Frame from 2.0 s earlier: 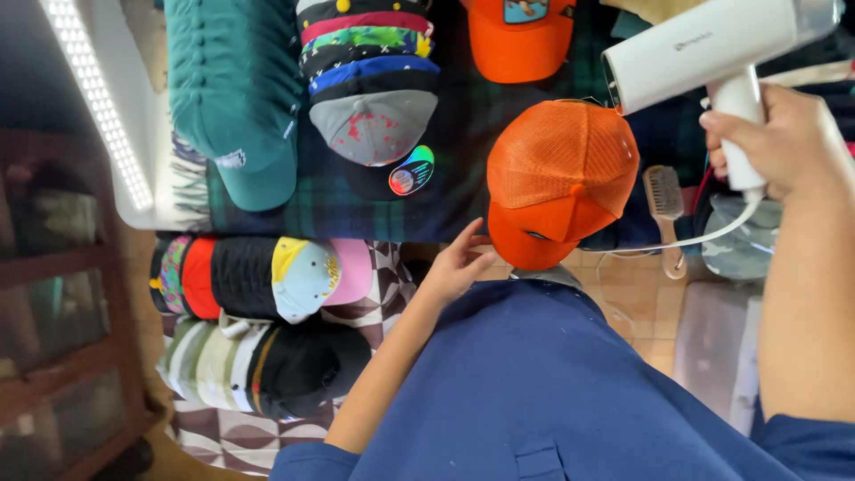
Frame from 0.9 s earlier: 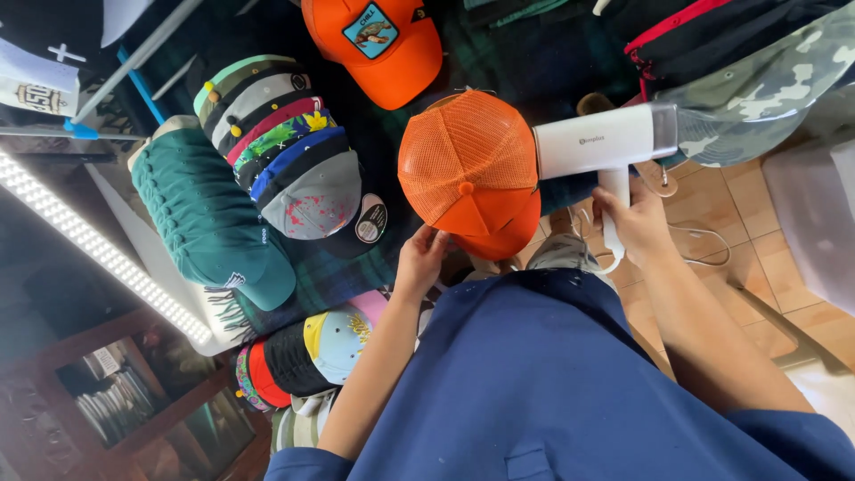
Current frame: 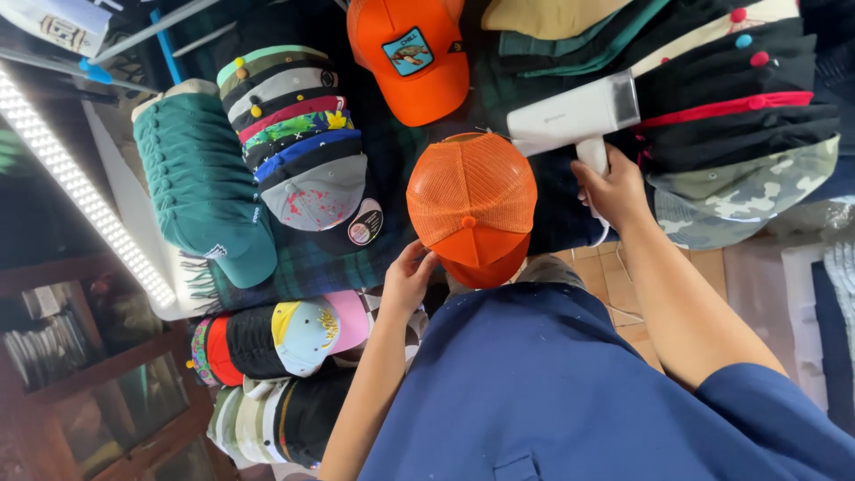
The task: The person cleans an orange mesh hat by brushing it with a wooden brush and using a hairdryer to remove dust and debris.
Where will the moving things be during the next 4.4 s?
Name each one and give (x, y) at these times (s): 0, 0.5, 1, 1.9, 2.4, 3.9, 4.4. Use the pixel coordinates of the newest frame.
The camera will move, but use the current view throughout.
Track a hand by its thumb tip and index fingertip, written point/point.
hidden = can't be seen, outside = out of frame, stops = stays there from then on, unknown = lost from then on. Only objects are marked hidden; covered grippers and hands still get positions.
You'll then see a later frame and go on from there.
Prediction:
white handheld hairdryer: (577, 120) (558, 119) stops
orange mesh cap with turtle patch: (472, 207) (477, 206) (471, 206) (535, 226) (552, 243) (434, 196) (417, 195)
left hand: (438, 251)/(431, 238) (415, 228)/(403, 199) (418, 232)/(404, 196) (446, 202)/(464, 188) (489, 151)/(524, 155) (437, 178)/(437, 153) (368, 204)/(366, 183)
right hand: (575, 166)/(590, 151) (542, 215)/(538, 167) (537, 226)/(540, 184) (644, 231)/(635, 214) (713, 259)/(653, 214) (648, 204)/(610, 189) (463, 251)/(437, 251)

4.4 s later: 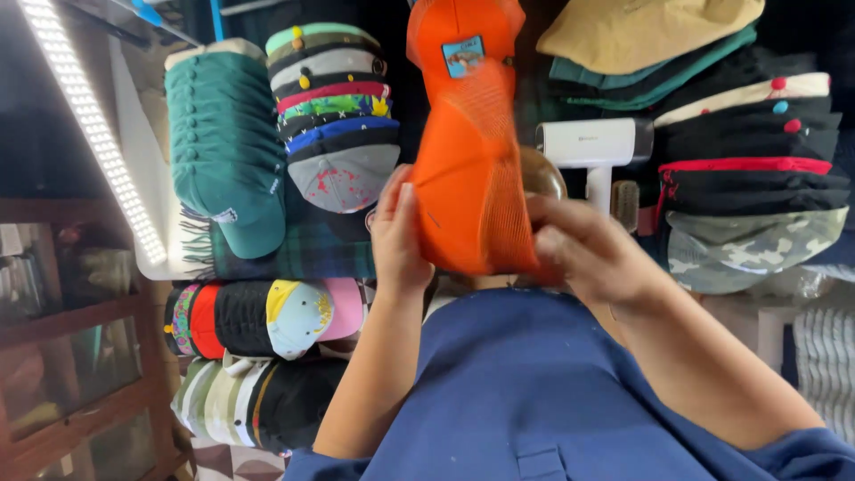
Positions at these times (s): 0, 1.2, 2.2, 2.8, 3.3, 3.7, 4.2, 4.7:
orange mesh cap with turtle patch: (473, 187) (505, 259) (508, 259) (506, 255) (507, 242) stops
left hand: (412, 189)/(411, 168) (484, 285)/(484, 297) (443, 227)/(447, 224) (441, 219)/(437, 211) (518, 238)/(435, 205) (493, 221)/(435, 201) (471, 196)/(442, 175) (470, 204)/(445, 175)
right hand: (532, 244)/(500, 241) (584, 222)/(578, 222) (580, 212)/(573, 219) (582, 204)/(571, 214) (594, 200)/(575, 199) (533, 202)/(570, 173) (543, 192)/(563, 157) (537, 201)/(552, 158)

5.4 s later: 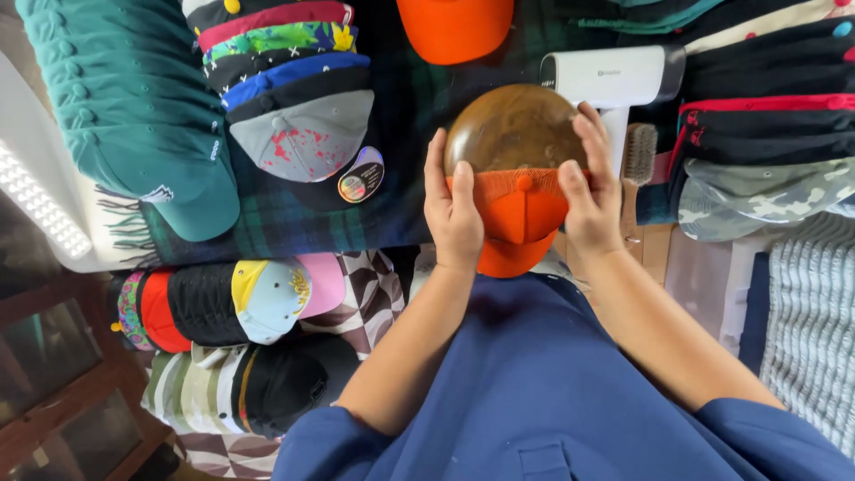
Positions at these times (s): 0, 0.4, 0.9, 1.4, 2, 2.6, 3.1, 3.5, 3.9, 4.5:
orange mesh cap with turtle patch: (518, 216) (515, 218) (517, 218) (527, 249) (549, 315) (641, 418) (707, 475) outside outside (819, 478)
left hand: (460, 165)/(438, 133) (437, 154)/(453, 119) (437, 145)/(460, 111) (435, 195)/(449, 194) (460, 275)/(486, 266) (547, 378)/(563, 349) (668, 476)/(683, 450) outside outside (773, 464)/(779, 430)
right hand: (571, 161)/(581, 117) (602, 128)/(571, 104) (596, 125)/(561, 98) (598, 161)/(580, 168) (625, 245)/(567, 279) (782, 474)/(729, 443) outside/(717, 466) outside outside outside

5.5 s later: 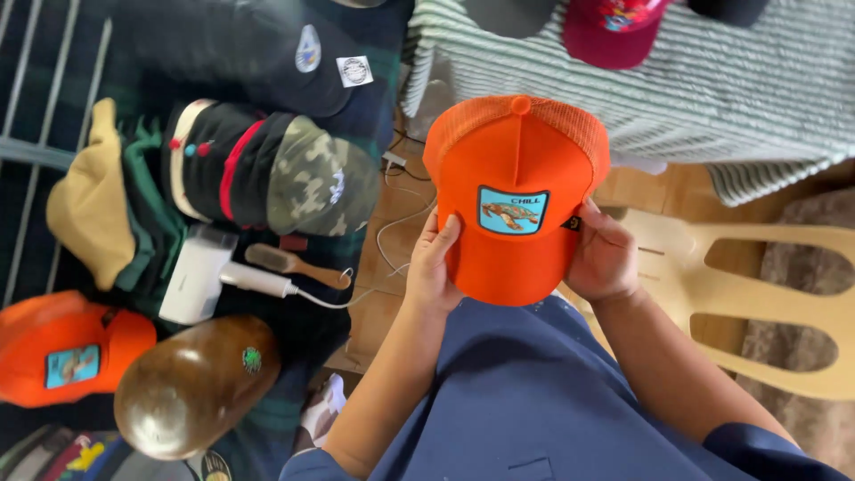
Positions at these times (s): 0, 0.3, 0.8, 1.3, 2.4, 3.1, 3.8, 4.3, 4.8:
orange mesh cap with turtle patch: (516, 198) (637, 139) outside outside outside outside hidden hidden hidden
left hand: (457, 212)/(461, 193) (557, 182)/(553, 158) (710, 38)/(685, 6) (701, 27)/outside outside (493, 180)/(480, 162) (333, 466)/(313, 450) (156, 446)/(113, 456) (95, 410)/(75, 402)
right hand: (588, 205)/(567, 180) (664, 183)/(660, 156) (754, 67)/(768, 50) (766, 17)/outside outside (587, 128)/(570, 121) (347, 350)/(333, 351) (170, 331)/(152, 332) (112, 329)/(121, 292)

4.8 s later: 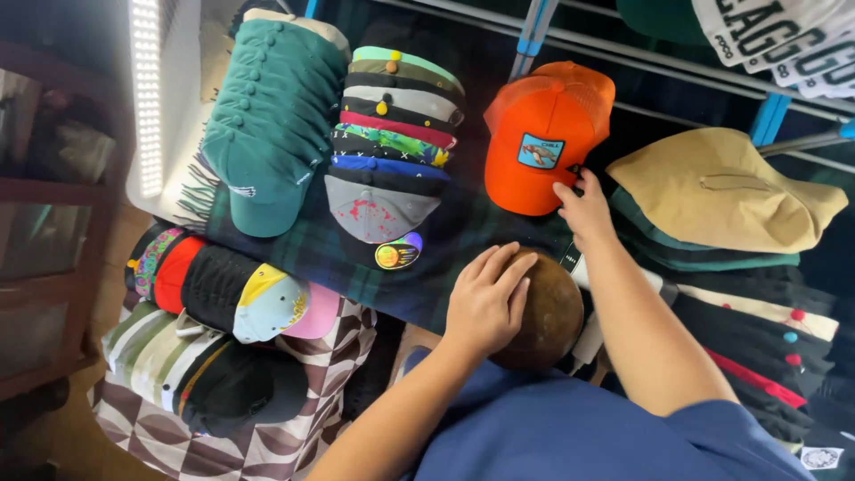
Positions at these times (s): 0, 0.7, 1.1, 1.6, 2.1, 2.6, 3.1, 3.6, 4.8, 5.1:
orange mesh cap with turtle patch: (545, 136) (546, 147) (564, 229) outside (488, 353) (516, 308) (523, 305) (523, 310) (524, 313) (529, 317)
left hand: (526, 279)/(535, 255) (521, 275)/(523, 253) (470, 378)/(477, 290) (391, 461)/(392, 413) (390, 390)/(396, 349) (455, 356)/(429, 327) (474, 346)/(451, 317) (509, 360)/(470, 337) (452, 307)/(437, 279) (522, 280)/(518, 245)
right hand: (553, 180)/(582, 173) (576, 182)/(583, 179) (618, 298)/(622, 278) (528, 447)/(527, 413) (597, 338)/(603, 300) (576, 259)/(570, 236) (555, 237)/(542, 237) (538, 273)/(527, 245) (581, 288)/(580, 257) (566, 296)/(575, 267)

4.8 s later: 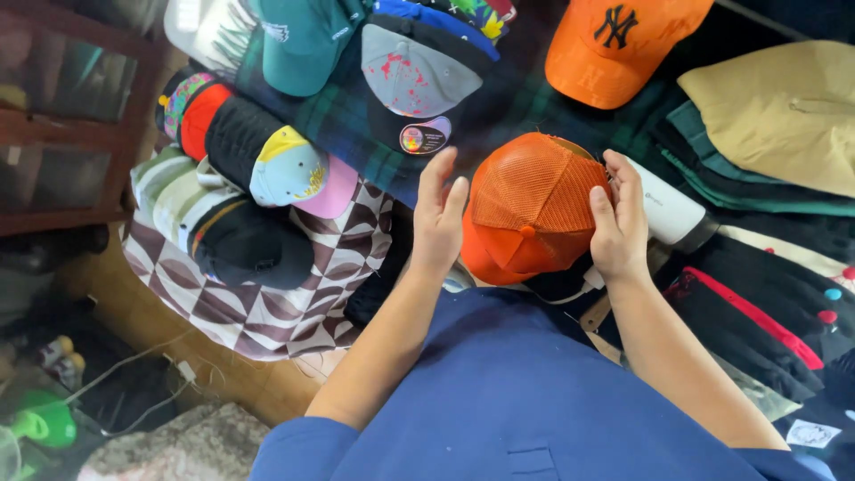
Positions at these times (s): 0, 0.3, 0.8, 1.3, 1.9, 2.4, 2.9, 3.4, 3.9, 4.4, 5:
left hand: (460, 183)/(451, 151) (541, 166)/(547, 130) (528, 135)/(544, 135) (573, 190)/(594, 168) (512, 130)/(532, 113) (487, 179)/(506, 139) (465, 176)/(476, 169) (466, 236)/(474, 159) (470, 237)/(510, 136) (472, 158)/(516, 135) (539, 193)/(561, 154)
right hand: (602, 189)/(611, 156) (583, 195)/(603, 167) (589, 191)/(602, 163) (505, 244)/(589, 248) (579, 267)/(601, 234) (593, 225)/(607, 187) (605, 226)/(618, 198) (532, 276)/(603, 230) (550, 267)/(616, 190) (594, 240)/(636, 180) (561, 211)/(585, 177)

